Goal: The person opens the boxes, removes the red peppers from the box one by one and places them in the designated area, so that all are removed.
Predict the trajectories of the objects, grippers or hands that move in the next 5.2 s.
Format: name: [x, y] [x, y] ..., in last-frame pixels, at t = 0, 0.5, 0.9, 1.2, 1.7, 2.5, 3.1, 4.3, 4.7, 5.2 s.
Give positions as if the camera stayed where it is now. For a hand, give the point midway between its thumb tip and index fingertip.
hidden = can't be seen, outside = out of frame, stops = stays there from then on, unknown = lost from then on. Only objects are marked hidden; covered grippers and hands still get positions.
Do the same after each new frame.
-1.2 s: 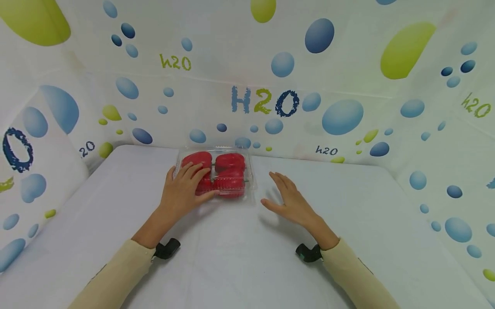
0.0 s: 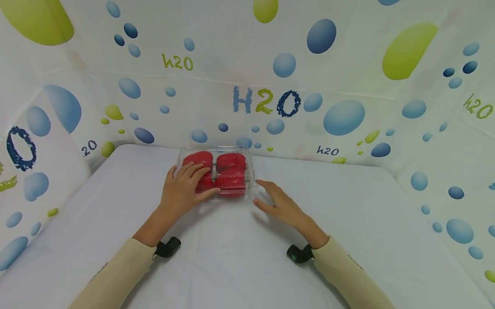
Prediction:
left hand: [205, 181] [205, 181] [204, 182] [204, 181] [195, 178] [186, 179] [183, 182] [181, 184] [176, 185] [173, 184]

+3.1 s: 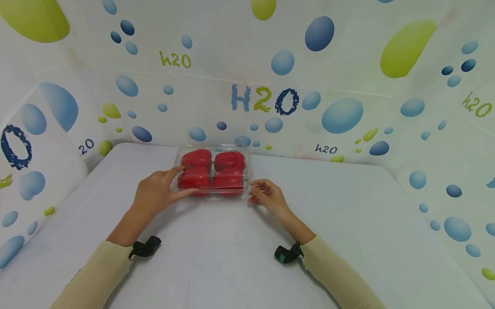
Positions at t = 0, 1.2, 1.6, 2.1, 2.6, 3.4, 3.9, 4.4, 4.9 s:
left hand: [181, 181] [178, 183] [174, 184] [171, 183] [170, 184] [169, 185] [168, 182] stops

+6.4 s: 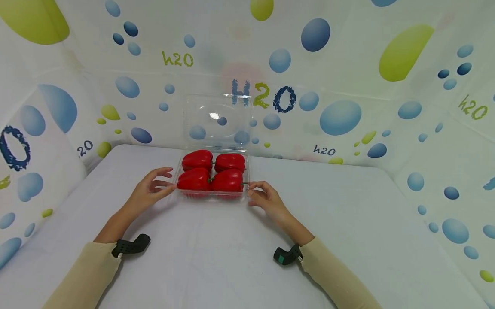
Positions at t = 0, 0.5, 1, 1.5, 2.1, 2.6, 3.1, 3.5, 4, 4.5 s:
left hand: [168, 178] [169, 181] [169, 183] [170, 185] stops
right hand: [243, 191] [244, 192] [245, 192] [246, 189] [248, 186] [247, 183] [245, 180] [241, 178] [234, 179] [230, 180]

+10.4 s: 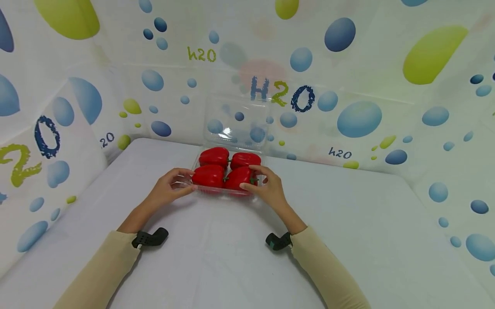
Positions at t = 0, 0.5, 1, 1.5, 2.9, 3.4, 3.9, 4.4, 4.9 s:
right hand: [240, 175] [238, 175] [240, 177] [240, 176] [240, 175] [242, 172] [243, 171] [247, 168] [247, 168]

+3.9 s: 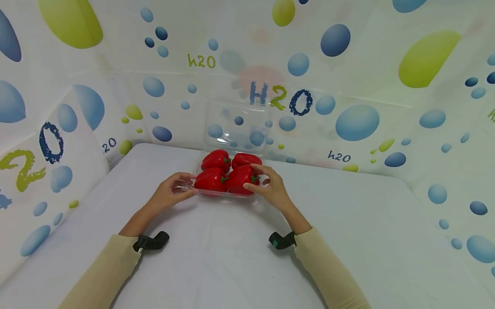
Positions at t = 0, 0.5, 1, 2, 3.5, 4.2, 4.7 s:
red bell pepper: [242, 179] [243, 178] [243, 178] [241, 177] [234, 178] [229, 181] [225, 184]

